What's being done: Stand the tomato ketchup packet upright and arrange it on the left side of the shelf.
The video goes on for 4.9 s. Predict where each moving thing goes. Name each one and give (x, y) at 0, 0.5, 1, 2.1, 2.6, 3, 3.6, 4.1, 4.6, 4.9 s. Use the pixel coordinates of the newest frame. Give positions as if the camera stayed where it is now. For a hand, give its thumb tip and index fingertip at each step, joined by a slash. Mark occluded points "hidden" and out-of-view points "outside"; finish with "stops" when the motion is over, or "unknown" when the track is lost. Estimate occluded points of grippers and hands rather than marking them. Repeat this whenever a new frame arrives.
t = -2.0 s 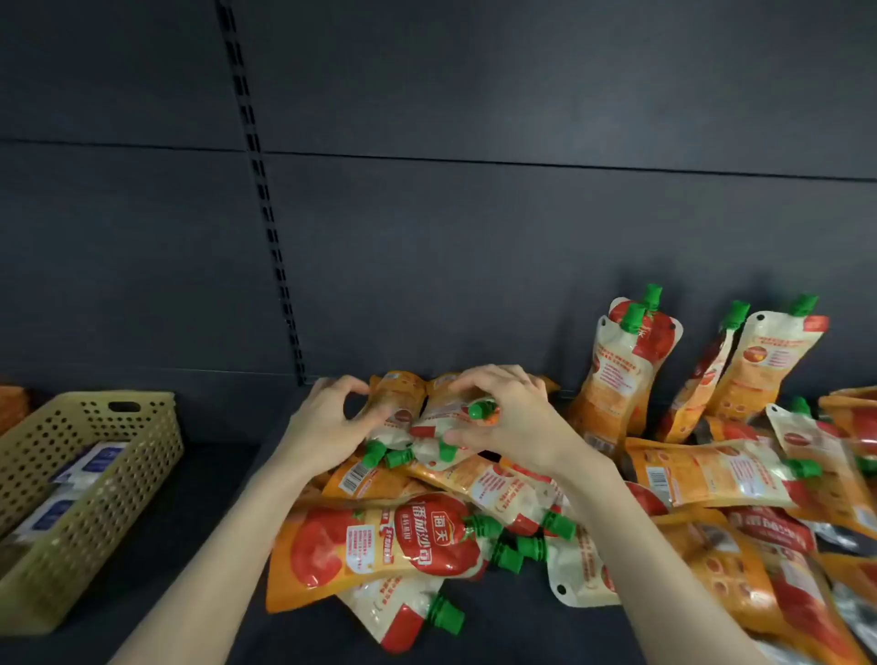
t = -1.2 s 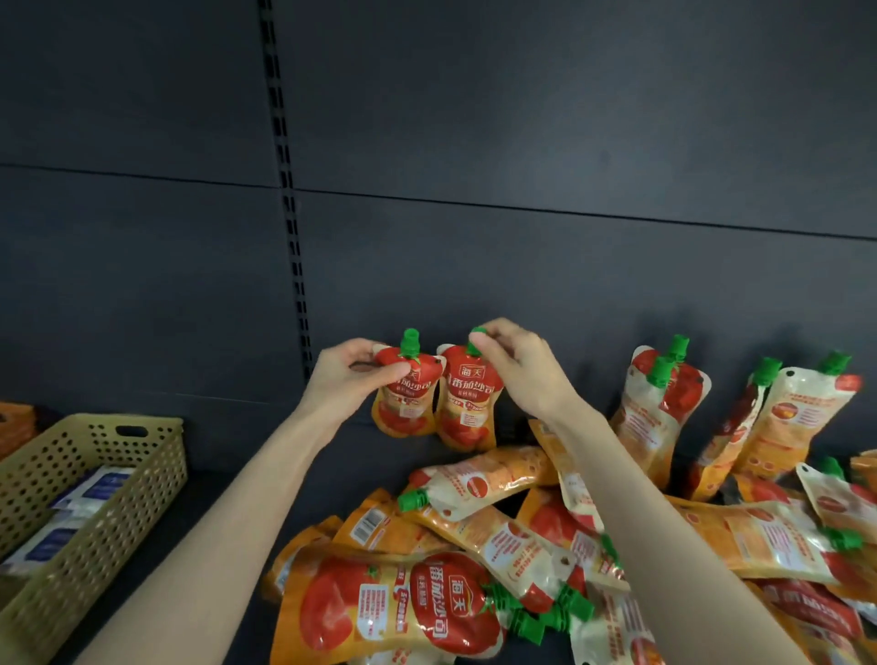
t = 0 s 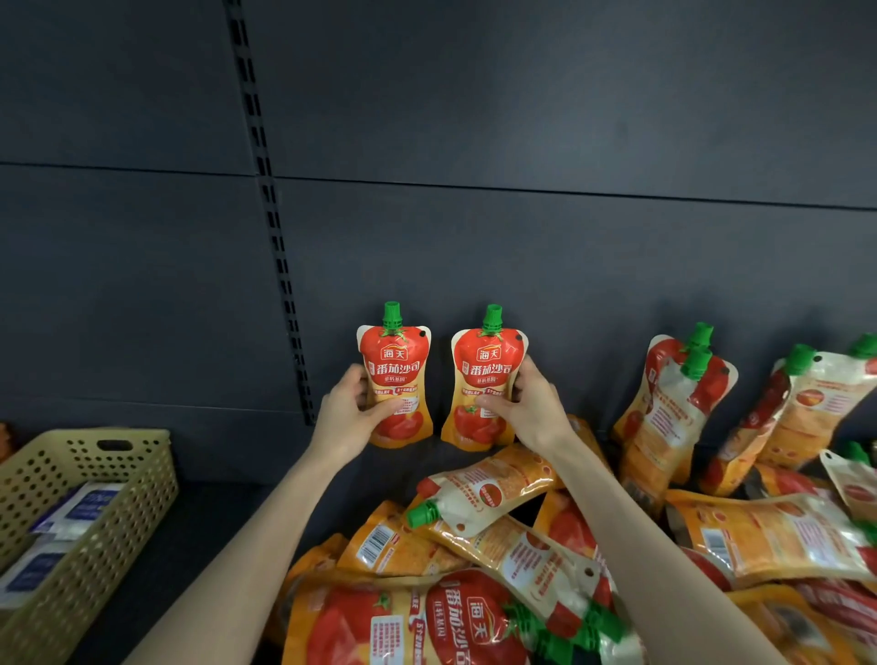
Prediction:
red ketchup pouch with green cap: (485, 387) (483, 388) (500, 370) stops
red ketchup pouch with green cap: (486, 491) (486, 491) (501, 488) (570, 515) (522, 447) (449, 427) (450, 431) (460, 452) (643, 584) (643, 584)
red ketchup pouch with green cap: hidden hidden (609, 476) (765, 563) (633, 465) (555, 445) (555, 444) (566, 460) (680, 504) (680, 504)
red ketchup pouch with green cap: (528, 565) (528, 565) (528, 565) (528, 565) (528, 565) (528, 565) (528, 565) (528, 565) (507, 559) (516, 569)
red ketchup pouch with green cap: (569, 535) (569, 535) (569, 535) (569, 535) (569, 535) (569, 535) (569, 535) (569, 535) (579, 519) (572, 515)
left hand: (404, 398)/(384, 369) (404, 401)/(383, 377) (473, 483)/(458, 449) (538, 468)/(490, 446) (486, 364)/(470, 377) (454, 393)/(428, 353) (452, 411)/(443, 379) (445, 444)/(422, 408) (596, 611)/(554, 536) (595, 646)/(548, 546)
right hand: (474, 392)/(496, 354) (478, 395)/(505, 366) (562, 462)/(558, 442) (649, 457)/(655, 425) (561, 372)/(570, 348) (520, 398)/(545, 369) (530, 412)/(545, 378) (555, 457)/(583, 410) (641, 557)/(637, 522) (632, 574)/(637, 530)

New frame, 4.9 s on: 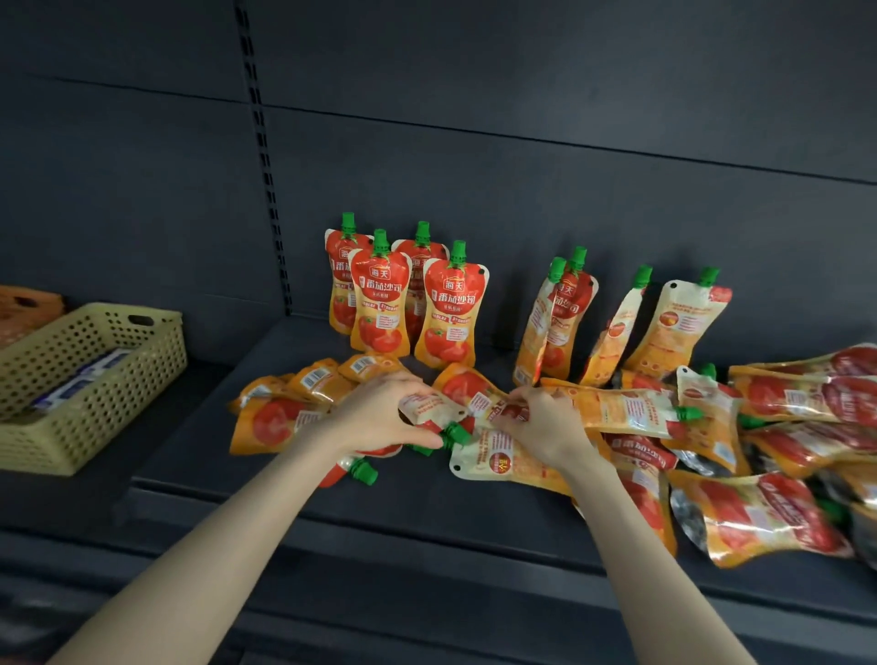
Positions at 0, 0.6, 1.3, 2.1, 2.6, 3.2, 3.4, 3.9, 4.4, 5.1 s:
red ketchup pouch with green cap: (407, 398) (393, 379) (394, 336) (396, 338) (394, 335) (397, 332) (397, 332) (397, 329) (398, 328) (389, 283)
red ketchup pouch with green cap: (482, 402) (480, 391) (475, 378) (474, 349) (461, 339) (469, 338) (460, 337) (466, 338) (470, 339) (470, 329)
red ketchup pouch with green cap: (308, 431) (308, 431) (308, 431) (308, 431) (308, 431) (308, 431) (308, 431) (308, 431) (308, 431) (335, 431)
left hand: (444, 436)/(434, 388) (429, 393)/(439, 384) (393, 300)/(404, 306) (376, 278)/(388, 297) (377, 291)/(386, 293) (399, 326)/(389, 304) (400, 336)/(388, 309) (396, 341)/(383, 318) (393, 344)/(382, 322) (340, 428)/(319, 395)
right hand: (490, 411)/(507, 392) (497, 402)/(503, 380) (486, 356)/(477, 321) (456, 281)/(461, 260) (462, 262)/(481, 251) (470, 327)/(484, 301) (467, 368)/(470, 345) (456, 346)/(476, 318) (464, 349)/(485, 329) (388, 434)/(407, 413)

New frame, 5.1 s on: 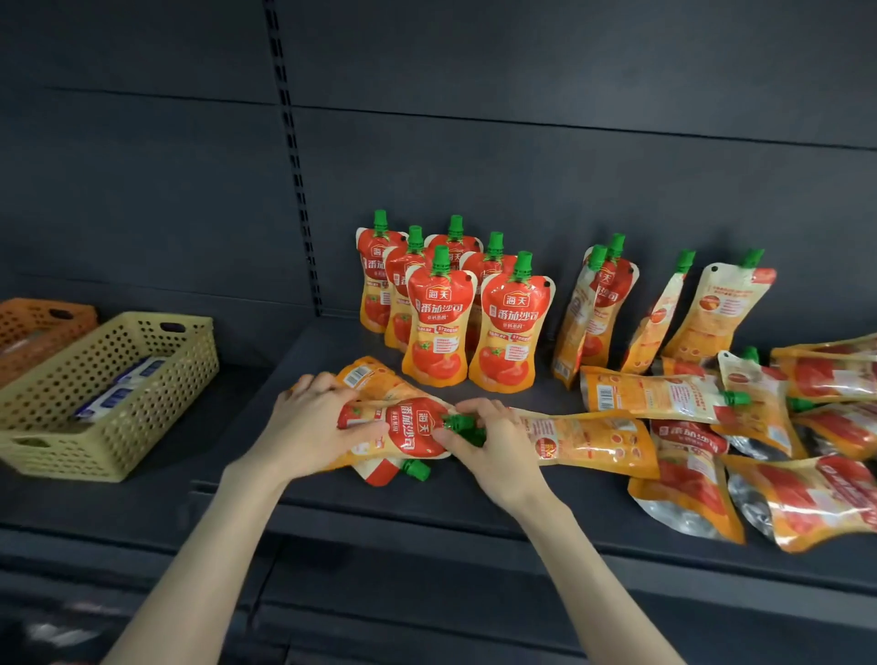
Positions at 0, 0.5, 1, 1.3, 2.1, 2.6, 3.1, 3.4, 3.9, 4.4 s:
red ketchup pouch with green cap: (384, 426) (451, 428) (520, 438) (527, 439) (458, 349) (436, 347) (437, 347) (445, 330) stops
red ketchup pouch with green cap: (373, 384) (378, 392) (405, 403) (403, 402) (383, 344) (361, 331) (370, 333) stops
red ketchup pouch with green cap: (578, 441) (578, 441) (578, 441) (578, 441) (578, 441) (578, 441) (578, 441) (578, 441) (567, 463) (573, 459)
left hand: (390, 423)/(364, 392) (407, 390)/(412, 384) (448, 443)/(442, 395) (447, 432)/(452, 416) (389, 342)/(378, 314) (368, 352)/(363, 318) (373, 356)/(370, 327) (366, 395)/(349, 362) (427, 509)/(399, 434) (431, 477)/(401, 442)
right hand: (437, 428)/(452, 407) (505, 381)/(501, 382) (551, 359)/(541, 365) (538, 384)/(547, 375) (462, 312)/(471, 292) (424, 356)/(456, 316) (430, 353)/(463, 315) (468, 380)/(502, 350) (509, 491)/(518, 435) (529, 448)/(520, 426)

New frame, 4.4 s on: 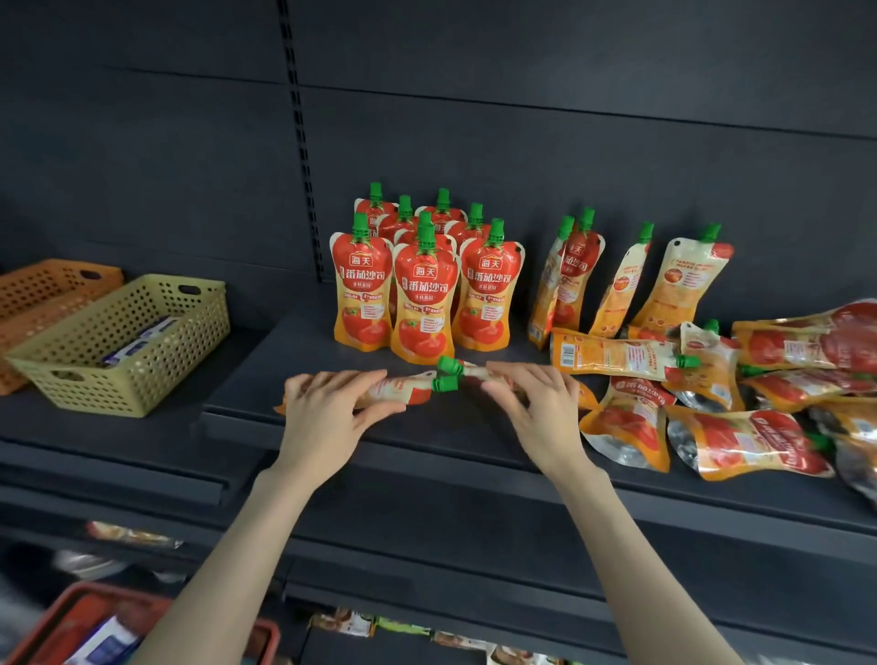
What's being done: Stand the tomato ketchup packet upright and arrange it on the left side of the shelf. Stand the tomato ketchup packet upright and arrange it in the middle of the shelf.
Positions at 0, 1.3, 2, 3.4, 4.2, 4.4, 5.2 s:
red ketchup pouch with green cap: (367, 392) (395, 328) (392, 322) (422, 322) stops
red ketchup pouch with green cap: (514, 380) (475, 332) stops
red ketchup pouch with green cap: (578, 270) (578, 270) (578, 270) (546, 274) (538, 270) stops
red ketchup pouch with green cap: (621, 288) (621, 288) (621, 288) (629, 268) (631, 267) (636, 263) (643, 258)
left hand: (401, 397)/(382, 378) (408, 365)/(384, 327) (392, 381)/(370, 347) (553, 278)/(529, 269) (549, 279)/(518, 263) (547, 277)/(516, 257) (540, 275)/(511, 249)
right hand: (485, 379)/(484, 368) (458, 364)/(480, 338) (473, 382)/(497, 353) (615, 275)/(625, 262) (607, 280)/(621, 264) (611, 277)/(622, 259) (620, 275)/(629, 258)

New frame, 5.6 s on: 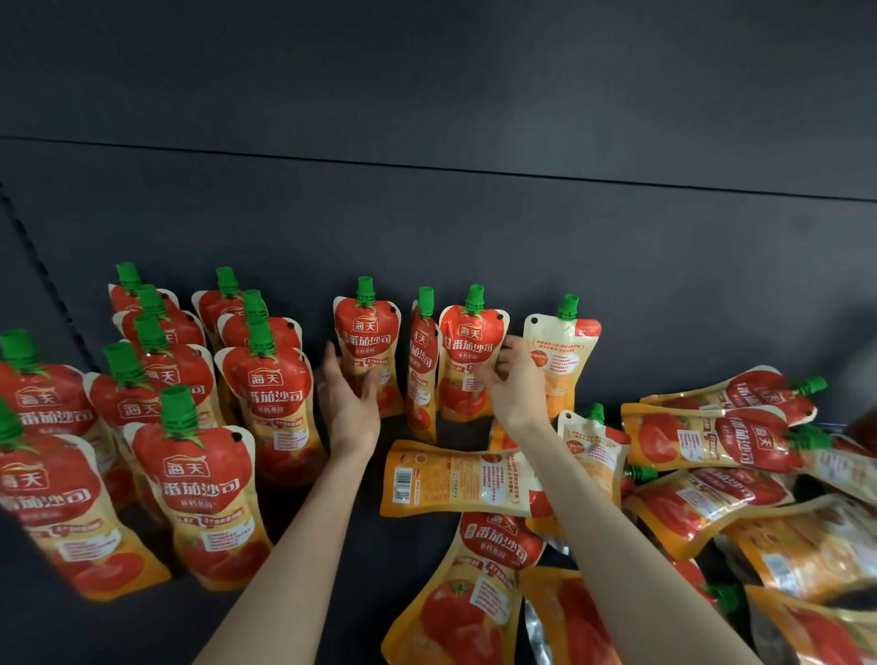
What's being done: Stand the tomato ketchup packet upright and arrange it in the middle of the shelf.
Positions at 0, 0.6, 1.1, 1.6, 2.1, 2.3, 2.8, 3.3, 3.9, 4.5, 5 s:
red ketchup pouch with green cap: (469, 361) (493, 366) stops
red ketchup pouch with green cap: (422, 369) (421, 361) (433, 367) (437, 377) (438, 366) (467, 379) (453, 367) (447, 384) (440, 385) (464, 397) (464, 397)
red ketchup pouch with green cap: (556, 361) (551, 365) (560, 371) (561, 372) (577, 376) (565, 391) (567, 367) (564, 375) (559, 375) (586, 381) (586, 381)
red ketchup pouch with green cap: (586, 466) (586, 466) (586, 466) (586, 466) (586, 466) (586, 466) (586, 466) (586, 466) (586, 466) (586, 466) (600, 517)
left hand: (375, 367)/(328, 342) (440, 377)/(408, 356) (456, 382)/(419, 372) (464, 389)/(416, 362) (465, 373)/(425, 348) (487, 378)/(449, 360) (452, 371)/(432, 354) (446, 387)/(428, 365) (435, 386)/(415, 357) (465, 445)/(446, 421) (498, 508)/(469, 452)
right hand: (477, 360)/(492, 337) (522, 370)/(574, 343) (546, 363)/(570, 358) (553, 366)/(563, 376) (566, 347)/(581, 355) (525, 363)/(561, 366) (531, 361)/(586, 327) (541, 375)/(573, 355) (535, 376)/(565, 358) (559, 415)/(582, 395) (575, 477)/(622, 459)

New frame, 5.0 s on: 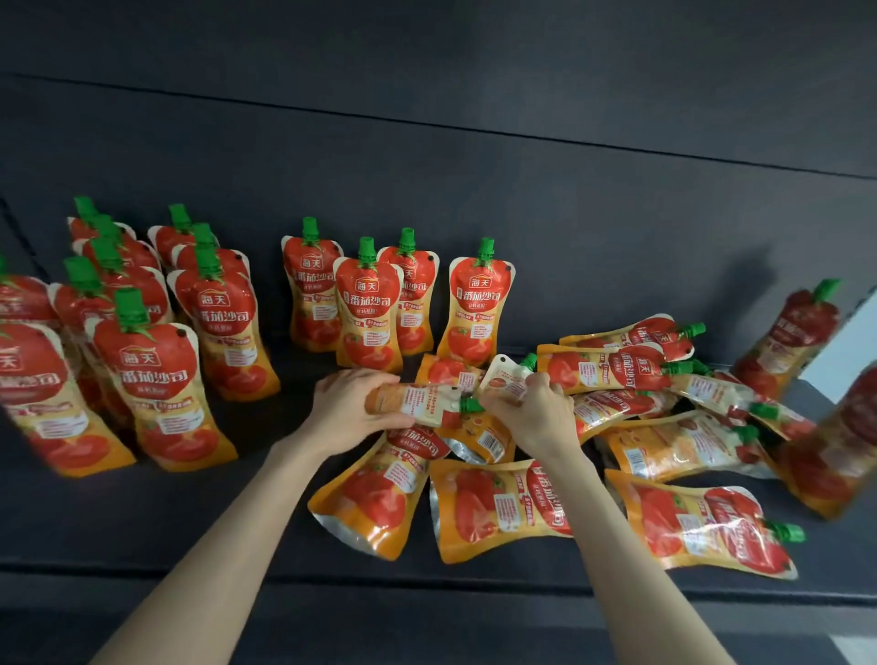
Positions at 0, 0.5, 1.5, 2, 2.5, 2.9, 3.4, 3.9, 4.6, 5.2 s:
red ketchup pouch with green cap: (404, 402) (401, 395) (349, 373) (355, 374) (339, 361) (335, 354) (325, 345) (323, 346) (322, 357) (322, 357)
red ketchup pouch with green cap: (489, 411) (487, 409) (477, 379) (476, 387) (492, 376) (463, 362) (427, 355) (424, 355) (428, 365) (428, 365)
red ketchup pouch with green cap: (381, 487) (381, 487) (381, 487) (381, 487) (381, 487) (381, 487) (381, 487) (381, 487) (338, 509) (350, 535)
red ketchup pouch with green cap: (507, 505) (507, 505) (507, 505) (507, 505) (507, 505) (507, 505) (507, 505) (507, 505) (467, 522) (454, 526)
left hand: (416, 413)/(399, 373) (401, 402)/(389, 371) (345, 373)/(346, 350) (368, 370)/(358, 338) (351, 375)/(334, 337) (353, 375)/(321, 336) (336, 368)/(305, 319) (331, 376)/(286, 331) (364, 521)/(316, 485) (374, 553)/(330, 512)
right hand: (483, 389)/(528, 380) (488, 391)/(546, 371) (448, 364)/(473, 337) (463, 366)/(483, 343) (475, 373)/(503, 349) (459, 369)/(478, 346) (425, 362)/(444, 337) (426, 367)/(451, 336) (411, 528)/(416, 510) (426, 564)/(508, 492)

